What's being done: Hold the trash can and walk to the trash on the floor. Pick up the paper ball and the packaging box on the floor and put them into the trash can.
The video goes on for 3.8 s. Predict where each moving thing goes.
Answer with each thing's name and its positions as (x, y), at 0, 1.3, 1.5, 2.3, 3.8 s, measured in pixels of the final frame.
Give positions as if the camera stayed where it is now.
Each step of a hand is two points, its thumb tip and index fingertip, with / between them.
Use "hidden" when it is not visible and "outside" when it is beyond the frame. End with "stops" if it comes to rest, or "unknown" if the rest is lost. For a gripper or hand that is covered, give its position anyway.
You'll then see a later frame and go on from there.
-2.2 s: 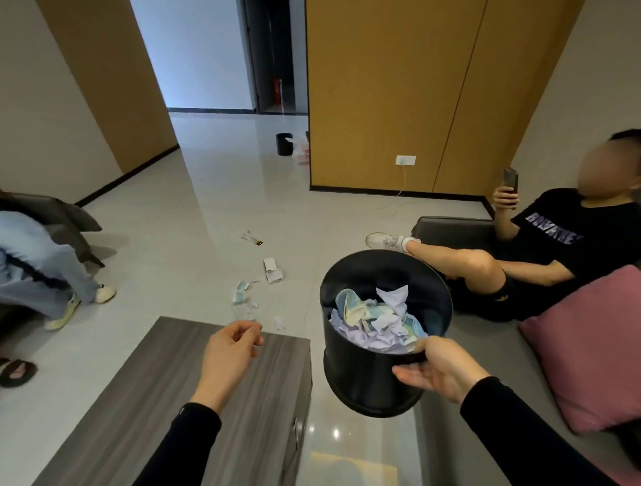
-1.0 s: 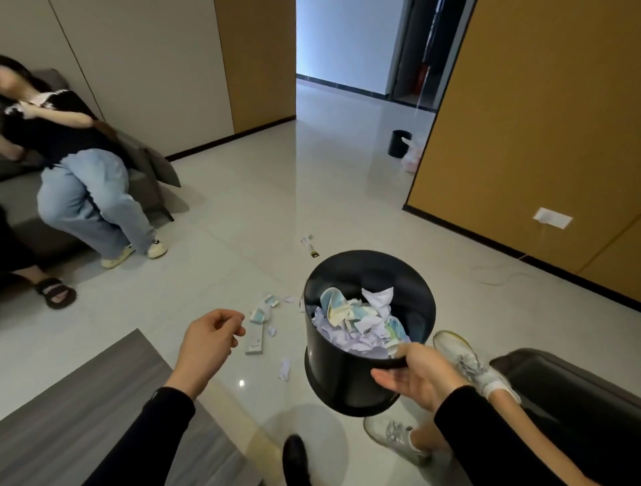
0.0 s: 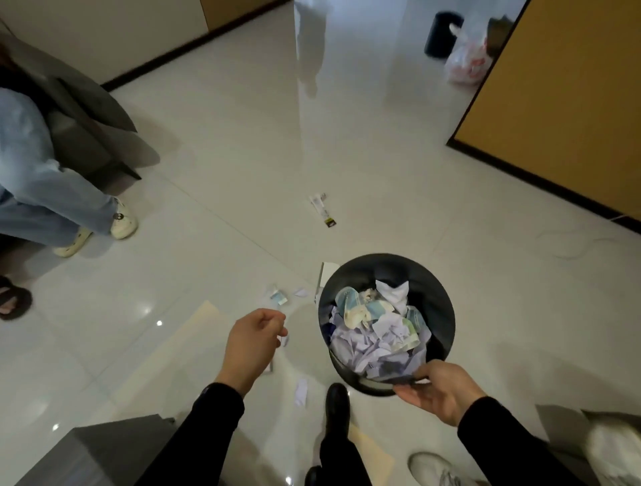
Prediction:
black trash can: (387, 323) (372, 365) stops
white box with barcode: (262, 354) (262, 354) (262, 354) (261, 346) (355, 306)
crushed blue and white paper cup: (262, 323) (262, 323) (262, 323) (262, 323) (377, 314)
folded paper scrap: (301, 392) (301, 392) (301, 392) (300, 359) (375, 325)
translucent plastic wrap: hidden (270, 307) (270, 307) (270, 307) (398, 334)
left hand: (278, 318)/(287, 324) (289, 333)/(293, 335) (267, 341)/(271, 341) (270, 359)/(251, 356) (354, 323)/(351, 316)
right hand: (415, 384)/(407, 372) (350, 363)/(355, 371) (310, 377)/(325, 384) (297, 360)/(298, 357) (360, 320)/(381, 328)

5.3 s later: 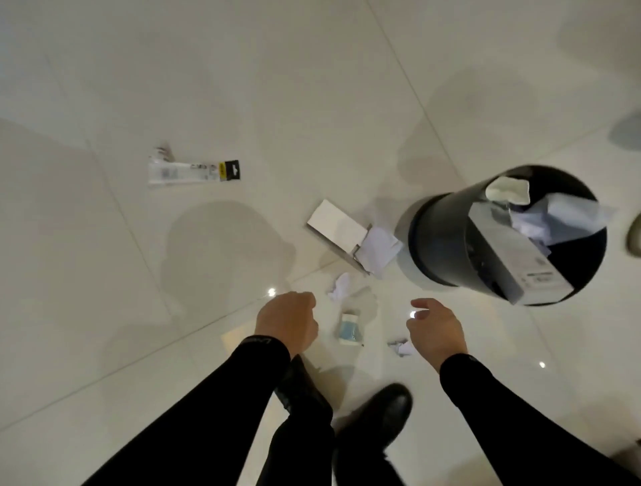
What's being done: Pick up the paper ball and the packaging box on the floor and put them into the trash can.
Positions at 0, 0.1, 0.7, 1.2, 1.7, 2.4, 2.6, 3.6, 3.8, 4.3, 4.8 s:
open white cardboard box: (338, 228) (338, 228) (338, 228) (338, 228) (341, 240) (314, 248) (289, 256) (558, 183) (545, 220) (513, 215) (501, 216)
small blue and white paper cup: (350, 329) (350, 329) (358, 334) (340, 286) (325, 216) (278, 240) (252, 251) (526, 193) (533, 258) (501, 253) hidden
torn white paper sheet: (379, 250) (379, 250) (379, 250) (372, 237) (377, 226) (371, 224) (374, 223) (570, 213) (564, 223) (562, 213) (562, 213)
left hand: (305, 314)/(311, 300) (322, 329)/(331, 307) (354, 340)/(353, 324) (340, 294)/(337, 273) (341, 230)/(328, 220) (297, 244)/(290, 242) (270, 256)/(265, 257) (539, 208)/(555, 139) (530, 278)/(558, 216) (480, 257)/(492, 221) (421, 250)/(404, 206)
right hand: (412, 324)/(410, 304) (411, 341)/(410, 317) (395, 342)/(396, 340) (368, 242)/(388, 236) (375, 248)/(376, 257) (374, 235)/(382, 214) (364, 227)/(362, 209) (566, 212)/(586, 212) (573, 236)/(540, 233) (580, 256)/(575, 240) (537, 192)/(532, 178)

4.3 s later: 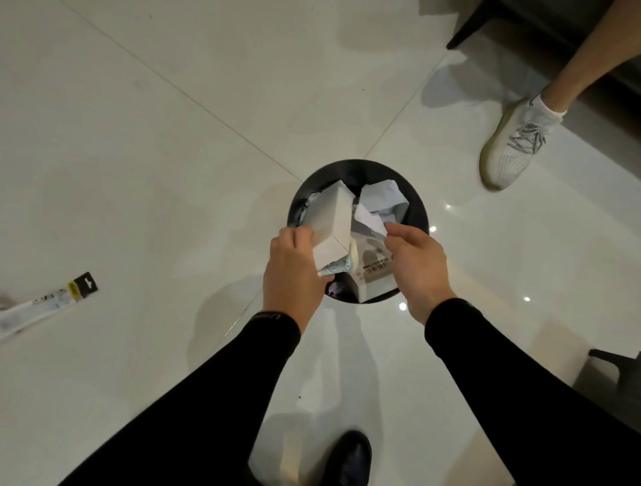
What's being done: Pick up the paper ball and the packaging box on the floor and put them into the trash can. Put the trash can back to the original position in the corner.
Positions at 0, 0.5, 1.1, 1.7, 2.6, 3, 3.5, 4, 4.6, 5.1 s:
black trash can: (358, 230) (358, 230) (358, 230) (358, 230) (358, 230) (358, 230) (358, 230) (363, 265) (343, 212) outside
small blue and white paper cup: (340, 261) hidden hidden hidden hidden hidden (358, 254) stops
clear plastic package with black and yellow tab: (48, 304) (48, 304) (48, 304) (41, 310) (46, 191) (372, 201) (383, 234) hidden hidden hidden
left hand: (318, 275)/(310, 238) (234, 306)/(206, 267) outside outside outside (229, 207)/(227, 202) (250, 196)/(253, 200) (229, 184)/(233, 191) (77, 161)/(88, 165) unknown
right hand: (390, 239)/(386, 223) (284, 213)/(278, 200) outside (15, 290)/(12, 289) outside (337, 172)/(368, 183) (374, 225)/(402, 220) (396, 260)/(376, 281) (317, 233)/(299, 237) unknown

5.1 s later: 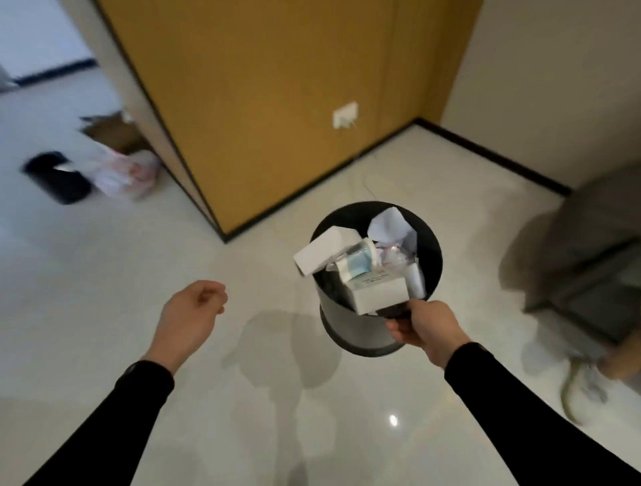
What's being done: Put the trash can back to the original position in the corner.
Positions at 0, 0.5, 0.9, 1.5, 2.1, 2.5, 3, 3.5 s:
black trash can: (375, 279) (186, 212) (87, 210) (32, 166) (18, 140) (61, 125) (115, 146) (163, 207)
left hand: (221, 295)/(230, 292) outside outside outside outside outside (0, 63)/outside (99, 149)/(98, 147)
right hand: (403, 310)/(388, 315) (113, 197)/(105, 189) outside outside outside outside (46, 103)/(50, 107) (112, 179)/(107, 177)

